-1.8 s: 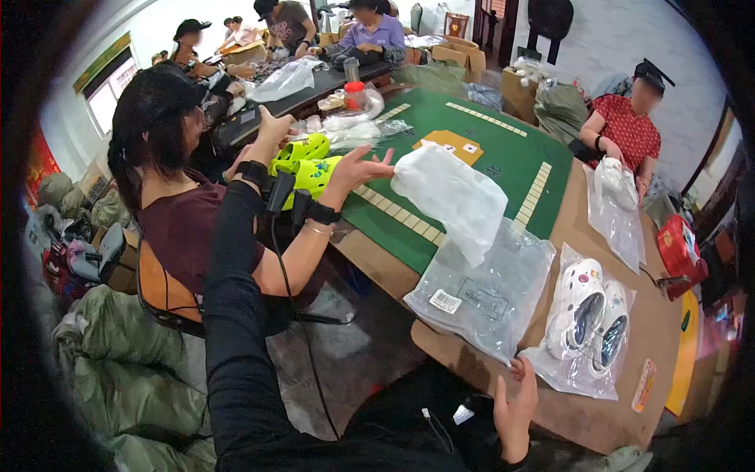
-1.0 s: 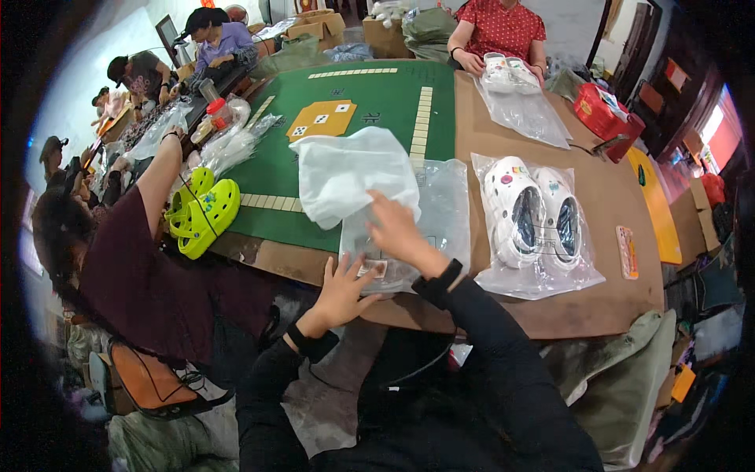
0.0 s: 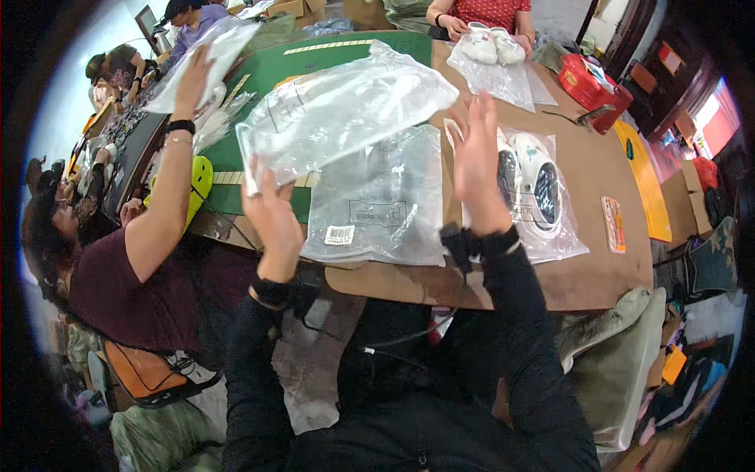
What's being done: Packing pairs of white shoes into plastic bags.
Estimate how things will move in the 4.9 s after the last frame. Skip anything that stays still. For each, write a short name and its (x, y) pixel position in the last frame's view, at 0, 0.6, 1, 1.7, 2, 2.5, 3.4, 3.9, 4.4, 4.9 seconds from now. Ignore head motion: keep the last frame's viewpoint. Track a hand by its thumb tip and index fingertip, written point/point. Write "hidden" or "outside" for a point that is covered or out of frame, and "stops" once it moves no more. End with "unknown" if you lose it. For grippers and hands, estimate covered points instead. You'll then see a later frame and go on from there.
clear plastic slipper bag with white backing: (342, 112) (370, 111) (370, 111) (312, 74) (362, 207) (385, 201) (378, 197) (377, 205) (383, 205) (378, 215)
clear plastic slipper bag with barcode: (210, 61) (380, 197) (371, 205) (369, 217) stops
left hand: (268, 170)/(258, 154) (394, 293)/(399, 266) (364, 269)/(371, 239) (368, 267)/(361, 233) (323, 267)/(326, 254) (359, 272)/(355, 239) (357, 276)/(351, 242) (310, 221)/(292, 203) (328, 241)/(318, 214) (333, 246)/(313, 210)
right hand: (480, 103)/(480, 92) (396, 254)/(404, 248) (345, 173)/(342, 129) (424, 105)/(404, 97) (454, 148)/(449, 153) (436, 144)/(436, 147) (351, 181)/(352, 148) (401, 295)/(399, 239) (395, 285)/(397, 250) (495, 265)/(485, 266)

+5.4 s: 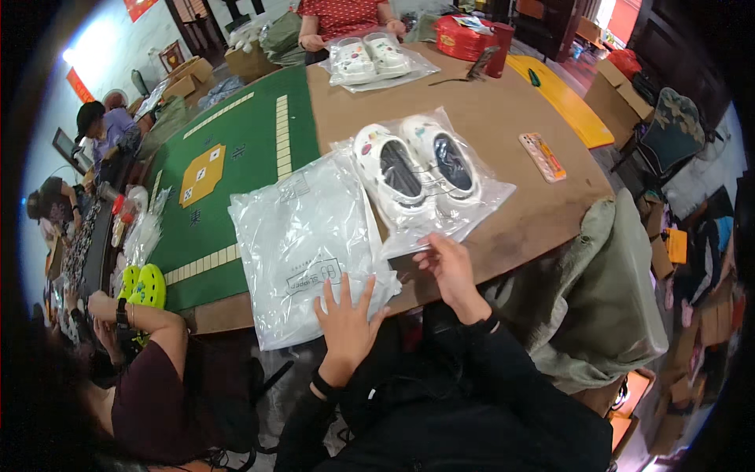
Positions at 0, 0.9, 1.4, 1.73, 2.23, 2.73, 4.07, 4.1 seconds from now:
clear plastic slipper bag with white backing: (309, 248) (301, 244) (244, 248) (180, 265) (178, 273) (194, 262) (285, 256) (285, 256)
clear plastic slipper bag with barcode: (274, 269) (274, 269) (274, 269) (293, 265) (249, 233) (289, 254) hidden hidden
bagged pair of white clogs: (419, 177) (418, 196) stops
left hand: (383, 309)/(370, 278) (382, 307)/(363, 273) (219, 295)/(223, 293) (172, 337)/(170, 329) (171, 349)/(171, 344) (177, 334)/(175, 331) (390, 340)/(389, 305) (396, 341)/(397, 307)
right hand: (436, 234)/(423, 241) (411, 310)/(408, 319) (354, 319)/(352, 287) (348, 313)/(339, 300) (345, 225)/(325, 212) (361, 278)/(334, 268) (458, 345)/(419, 317) (453, 336)/(419, 302)

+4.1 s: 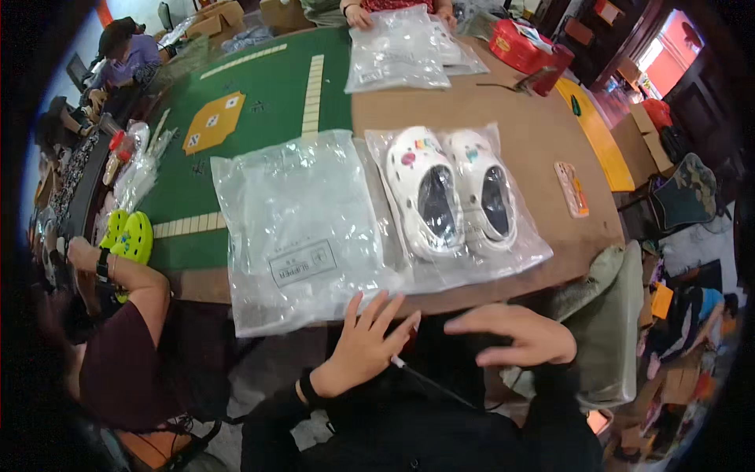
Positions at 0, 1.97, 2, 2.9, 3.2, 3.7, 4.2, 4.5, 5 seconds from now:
left hand: (403, 345)/(416, 313) (406, 293)/(391, 263) (407, 292)/(392, 262) (429, 315)/(437, 310) (477, 316)/(482, 310) (497, 271)/(501, 276) (495, 279)/(498, 280) stops
right hand: (480, 363)/(456, 324) (535, 253)/(530, 246) (535, 253)/(530, 246) (507, 263)/(497, 263) (520, 264)/(509, 274) (508, 266)/(503, 270) (504, 269)/(498, 272) (500, 270)/(495, 273) (504, 270)/(500, 280)

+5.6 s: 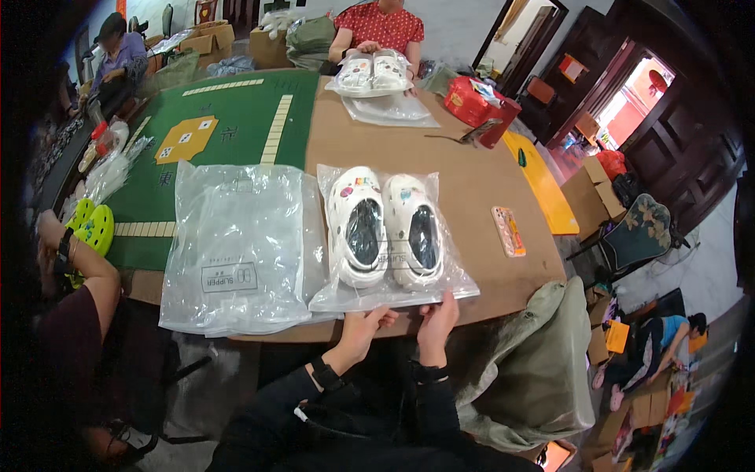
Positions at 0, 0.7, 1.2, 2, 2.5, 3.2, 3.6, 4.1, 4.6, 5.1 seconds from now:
left hand: (386, 305)/(392, 309) (390, 312)/(395, 319) (391, 314)/(395, 313) (357, 314)/(360, 319) (333, 302)/(343, 321) (370, 425)/(433, 400) outside outside unknown
right hand: (450, 288)/(440, 296) (405, 298)/(405, 313) (396, 303)/(392, 315) (389, 306)/(385, 315) (357, 299)/(354, 320) (348, 302)/(343, 324) (340, 302)/(333, 324) (335, 301)/(330, 323) (349, 311)/(348, 328) (371, 301)/(366, 324)

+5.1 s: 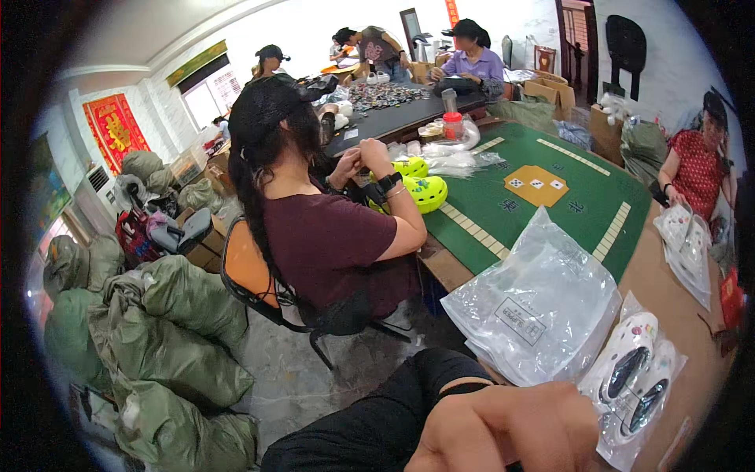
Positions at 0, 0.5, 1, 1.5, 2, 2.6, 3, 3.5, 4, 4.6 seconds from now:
left hand: outside (521, 448)/(559, 457) (541, 342)/(550, 330) (538, 340)/(540, 335) (536, 339)/(536, 344) (536, 338)/(534, 344) (536, 340)/(534, 345) (535, 338)/(535, 343) (522, 338)/(529, 339) (526, 342)/(528, 344)
right hand: (575, 419)/(554, 431) (571, 422)/(553, 434) (574, 423)/(557, 433) (571, 416)/(554, 431) (508, 394)/(516, 384) (503, 386)/(519, 369) (504, 382)/(520, 367) stops

